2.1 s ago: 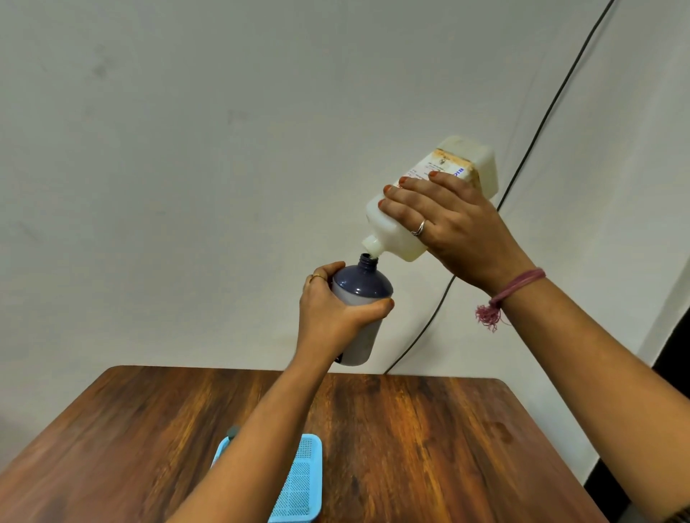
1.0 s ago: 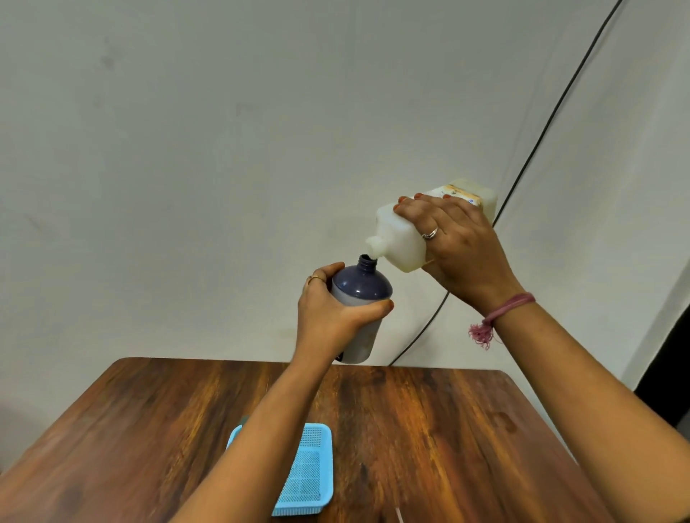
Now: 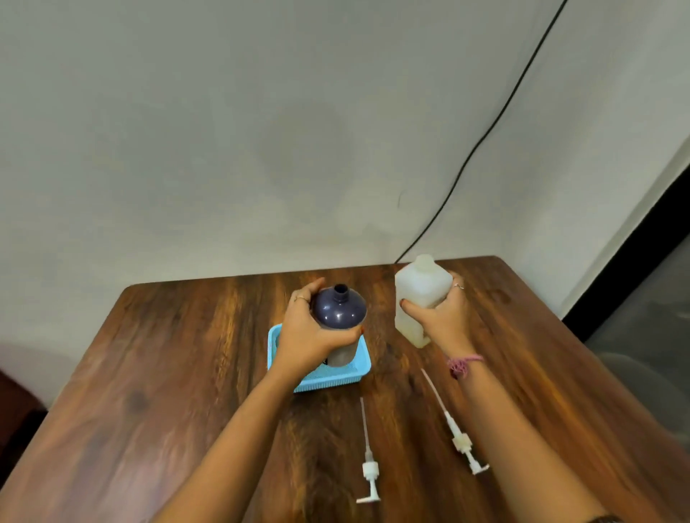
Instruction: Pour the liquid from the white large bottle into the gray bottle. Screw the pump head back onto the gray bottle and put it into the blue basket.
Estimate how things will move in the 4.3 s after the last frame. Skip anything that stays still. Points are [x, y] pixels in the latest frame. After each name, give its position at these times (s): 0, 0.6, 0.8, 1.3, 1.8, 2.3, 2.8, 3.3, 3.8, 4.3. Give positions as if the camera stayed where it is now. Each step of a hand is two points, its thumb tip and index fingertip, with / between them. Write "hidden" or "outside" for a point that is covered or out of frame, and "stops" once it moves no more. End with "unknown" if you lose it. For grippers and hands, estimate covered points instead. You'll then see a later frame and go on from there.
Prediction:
large white bottle: [420, 302] [416, 397] [416, 405] [417, 392] stops
gray bottle with dark purple top: [340, 321] [319, 414] [319, 425] [318, 426] [318, 426] [316, 422] [338, 359] [387, 264] [412, 225] [424, 210]
white pump head: [370, 469] [370, 469] [370, 469] [370, 469] [370, 469] [368, 457] [398, 318] [460, 136] [458, 107] [437, 147]
left hand: [365, 332]/[327, 280] [336, 438]/[315, 387] [335, 450]/[315, 400] [337, 458]/[308, 399] [336, 456]/[309, 398] [333, 450]/[311, 400] [360, 380]/[332, 340] [411, 270]/[373, 234] [439, 228]/[399, 191] [453, 208]/[411, 171]
right hand: [402, 301]/[439, 269] [396, 397]/[440, 376] [396, 406]/[440, 387] [416, 505]/[417, 508] [379, 474]/[359, 450] [371, 458]/[353, 449] [399, 329]/[387, 308] [464, 130]/[447, 123] [462, 102]/[445, 96] [443, 143]/[426, 134]

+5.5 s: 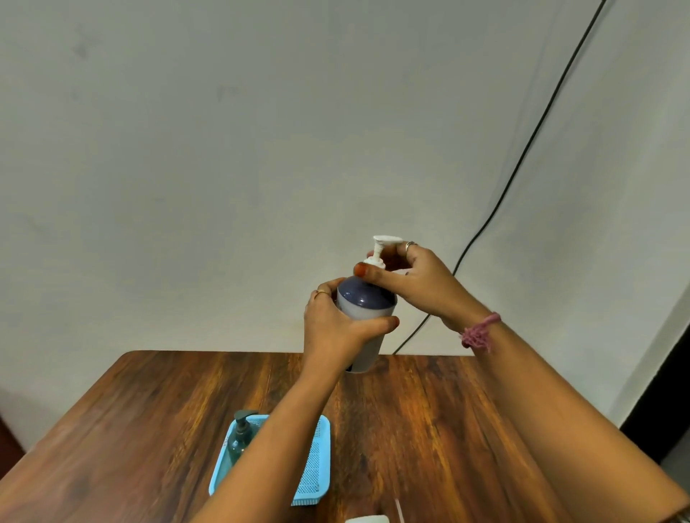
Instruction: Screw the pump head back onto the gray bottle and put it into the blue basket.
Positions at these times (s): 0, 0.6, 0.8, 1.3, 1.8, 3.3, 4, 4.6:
gray bottle with dark purple top: [364, 321] [367, 319] [368, 320] [367, 325] [363, 333] [334, 354] [296, 416] [296, 448]
white pump head: [375, 261] [374, 265] [376, 266] [373, 270] [371, 277] [338, 314] [300, 387] [298, 423]
left hand: [401, 320]/[353, 280] [402, 318]/[354, 279] [399, 319]/[354, 280] [399, 325]/[352, 286] [396, 333]/[350, 292] [352, 358]/[314, 319] [241, 464]/[234, 431] [215, 483]/[218, 464]
right hand: [358, 266]/[368, 247] [373, 277]/[364, 253] [360, 280]/[371, 257] [361, 282]/[364, 255] [362, 288]/[359, 261] [310, 358]/[340, 311] [285, 426]/[301, 372] [287, 461]/[304, 413]

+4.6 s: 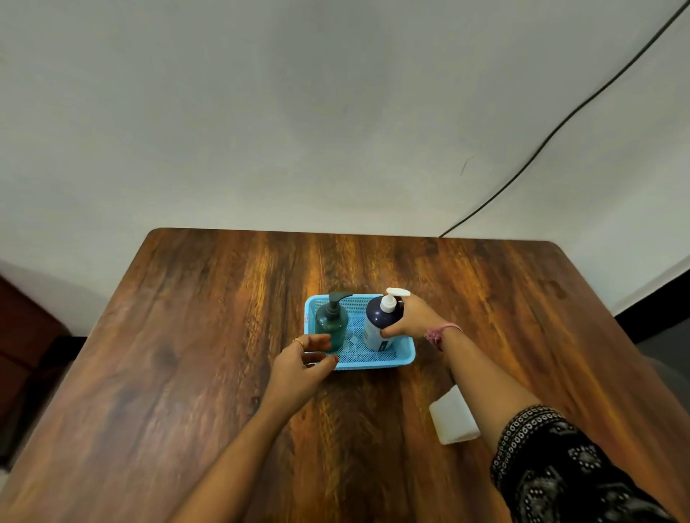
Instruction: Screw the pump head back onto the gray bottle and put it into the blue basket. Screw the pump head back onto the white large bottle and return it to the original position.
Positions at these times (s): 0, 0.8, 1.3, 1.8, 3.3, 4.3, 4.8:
large white bottle: [455, 416] [455, 416] [455, 416] [473, 409] [464, 289] [537, 244] [572, 232]
white pump head with cream collar: [559, 391] [559, 391] [559, 391] [574, 463] outside outside outside
left hand: [333, 358]/[329, 341] [373, 369]/[369, 350] [472, 436]/[430, 365] [496, 442]/[450, 368] [491, 293]/[442, 241] [569, 239]/[527, 185] [601, 225]/[576, 169]
right hand: [383, 336]/[387, 293] [453, 327]/[441, 297] [532, 407]/[508, 391] [518, 446]/[491, 433] [667, 94]/[661, 57] [643, 115]/[622, 71] [642, 137]/[619, 92]

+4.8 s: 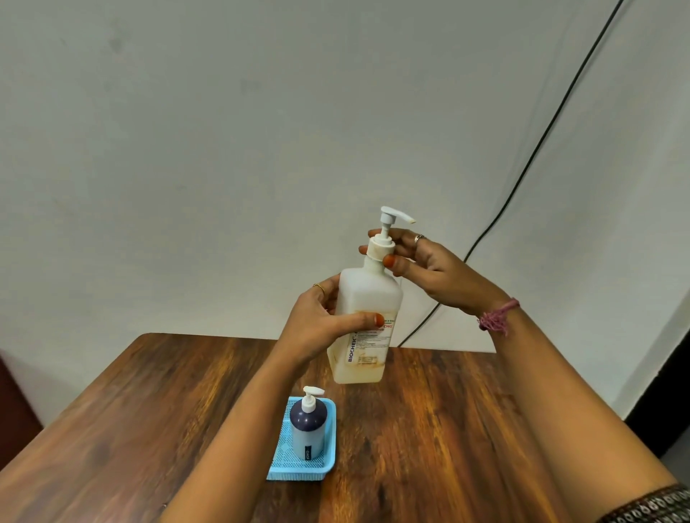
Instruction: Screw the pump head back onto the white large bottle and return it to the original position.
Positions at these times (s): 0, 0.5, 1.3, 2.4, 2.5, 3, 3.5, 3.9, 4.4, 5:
left hand: [377, 318]/[364, 281] [380, 315]/[362, 275] [384, 316]/[363, 272] [382, 311]/[360, 272] [383, 311]/[359, 271] [384, 316]/[359, 275] [387, 314]/[363, 274] [385, 315]/[364, 274] [387, 315]/[366, 275] [391, 314]/[367, 271]

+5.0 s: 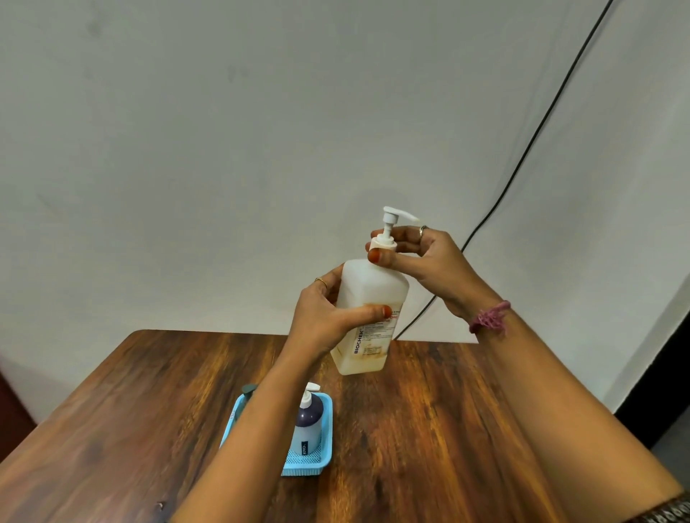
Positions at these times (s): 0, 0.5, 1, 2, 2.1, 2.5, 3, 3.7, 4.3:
right hand: [372, 254]/[373, 236] [383, 251]/[381, 232] [384, 255]/[377, 230] [387, 249]/[386, 227] [388, 248]/[386, 227] [389, 251]/[387, 230] [382, 256]/[383, 236] [375, 259]/[376, 237] [356, 253]/[383, 241]

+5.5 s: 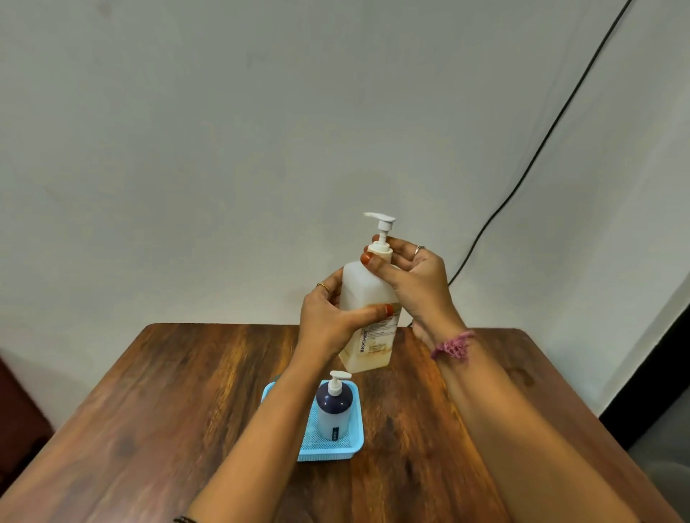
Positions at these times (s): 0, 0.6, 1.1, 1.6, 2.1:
large white bottle: [370, 315] [330, 317] [427, 324] [540, 322] [531, 351]
white pump head with cream collar: [379, 252] [340, 264] [438, 280] [549, 293] [533, 329]
left hand: [386, 309]/[357, 271] [340, 311]/[320, 277] [446, 328]/[413, 290] [541, 333]/[508, 310] [497, 342]/[488, 331]
right hand: [363, 256]/[373, 241] [334, 297]/[365, 259] [410, 336]/[443, 307] [527, 333]/[550, 318] [518, 361]/[539, 348]

